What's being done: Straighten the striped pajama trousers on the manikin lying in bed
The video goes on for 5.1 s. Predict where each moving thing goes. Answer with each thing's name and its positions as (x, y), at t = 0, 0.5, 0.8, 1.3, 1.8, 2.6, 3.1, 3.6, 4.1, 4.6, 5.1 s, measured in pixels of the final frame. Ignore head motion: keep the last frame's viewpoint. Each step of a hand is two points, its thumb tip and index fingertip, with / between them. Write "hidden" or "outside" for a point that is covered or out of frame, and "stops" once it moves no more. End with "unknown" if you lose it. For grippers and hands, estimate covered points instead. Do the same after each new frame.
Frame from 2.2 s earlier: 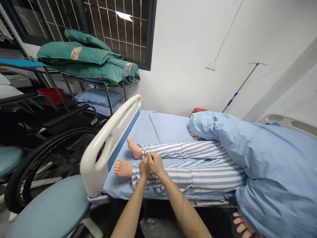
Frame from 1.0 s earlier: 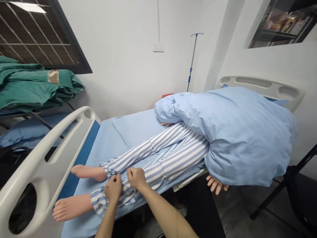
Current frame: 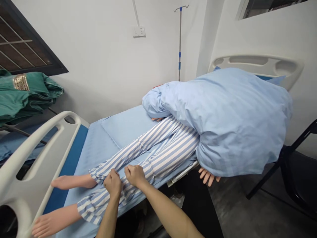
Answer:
right hand: (126, 169)/(127, 174) (126, 164)/(127, 171) (130, 164)/(130, 171) (132, 161)/(132, 170) (137, 159)/(138, 167) (137, 155)/(138, 162) (145, 153)/(144, 160) (144, 152)/(145, 158) (150, 151)/(148, 158) (151, 151)/(151, 157) (153, 149)/(152, 156)

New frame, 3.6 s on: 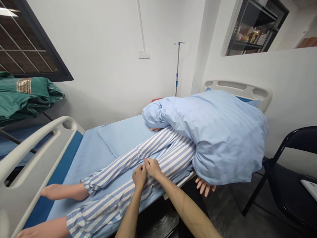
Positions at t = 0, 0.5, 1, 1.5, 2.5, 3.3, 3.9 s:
left hand: (143, 166)/(144, 172) (147, 161)/(149, 166) (148, 163)/(151, 168) (149, 158)/(152, 165) (153, 154)/(155, 161) (156, 161)/(157, 167) (158, 158)/(160, 163)
right hand: (145, 159)/(145, 167) (150, 159)/(147, 166) (151, 159)/(150, 165) (153, 158)/(152, 165) (158, 155)/(156, 163) (158, 157)/(158, 163) (159, 152)/(159, 160)

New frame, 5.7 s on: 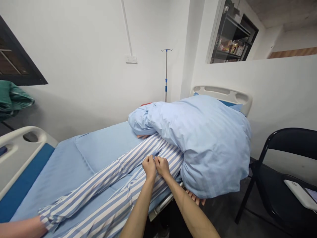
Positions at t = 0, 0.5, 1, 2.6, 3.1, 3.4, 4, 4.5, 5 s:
blue and white striped pajama trousers: (126, 186) (128, 184) (127, 185) (135, 191) (135, 188) (139, 188) (135, 191) (132, 193) (135, 191)
left hand: (151, 157)/(152, 164) (155, 161)/(156, 167) (158, 153)/(159, 159) (40, 230)/outside (55, 232)/(62, 235) (54, 235)/(61, 236) outside (31, 235)/outside (64, 229)/(71, 233)
right hand: (156, 157)/(155, 165) (157, 149)/(157, 157) (162, 153)/(161, 159) (166, 151)/(167, 155) (139, 162)/(142, 169) (19, 218)/(36, 227) (57, 228)/outside (56, 227)/outside (51, 227)/outside

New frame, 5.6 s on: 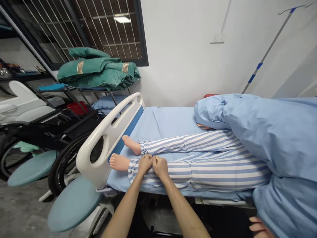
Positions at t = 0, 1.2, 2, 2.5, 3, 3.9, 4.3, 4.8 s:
blue and white striped pajama trousers: (190, 167) (188, 165) (188, 164) (189, 161) (188, 163) (190, 163) (188, 162) (185, 162)
left hand: (152, 156)/(152, 162) (157, 156)/(159, 160) (161, 156)/(159, 162) (172, 146)/(168, 155) (172, 155)/(171, 162) (174, 157)/(173, 163) (179, 151)/(176, 158) (182, 153)/(182, 160)
right hand: (155, 157)/(153, 163) (160, 152)/(158, 159) (169, 154)/(168, 161) (174, 151)/(173, 159) (176, 151)/(176, 158) (179, 157)/(179, 163) (183, 154)/(183, 162) (186, 154)/(184, 160)

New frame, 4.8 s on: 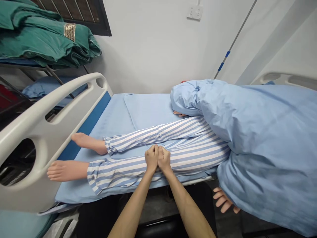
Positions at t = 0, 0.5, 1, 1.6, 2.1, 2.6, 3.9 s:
left hand: (157, 146)/(156, 154) (157, 146)/(158, 154) (159, 146)/(157, 154) (170, 138)/(169, 147) (173, 145)/(173, 152) (174, 148)/(174, 156) (185, 144)/(185, 150)
right hand: (161, 147)/(158, 154) (164, 139)/(166, 149) (171, 144)/(171, 153) (179, 142)/(177, 151) (176, 143)/(176, 151) (188, 136)/(188, 146) (190, 141)/(188, 149)

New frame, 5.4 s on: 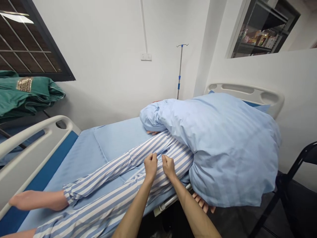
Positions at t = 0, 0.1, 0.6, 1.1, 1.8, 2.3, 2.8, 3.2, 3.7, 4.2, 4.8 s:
blue and white striped pajama trousers: (136, 178) (136, 177) (135, 178) (135, 178) (137, 176) (137, 176) (136, 177) (136, 179) (136, 184) (139, 183) (125, 188)
left hand: (155, 153)/(154, 162) (157, 152)/(156, 160) (162, 158)/(163, 164) (162, 159)/(162, 166) (164, 153)/(164, 159) (171, 152)/(172, 158) (170, 154)/(171, 159) (172, 154)/(174, 160) (108, 185)/(110, 189) (87, 201)/(90, 204) (88, 202)/(92, 203)
right hand: (163, 155)/(164, 163) (164, 154)/(164, 163) (163, 154)/(164, 163) (167, 147)/(170, 155) (172, 148)/(174, 156) (174, 148)/(175, 156) (173, 140)/(177, 148) (178, 145)/(181, 152) (178, 147)/(181, 153) (177, 150)/(179, 155) (98, 175)/(101, 169)

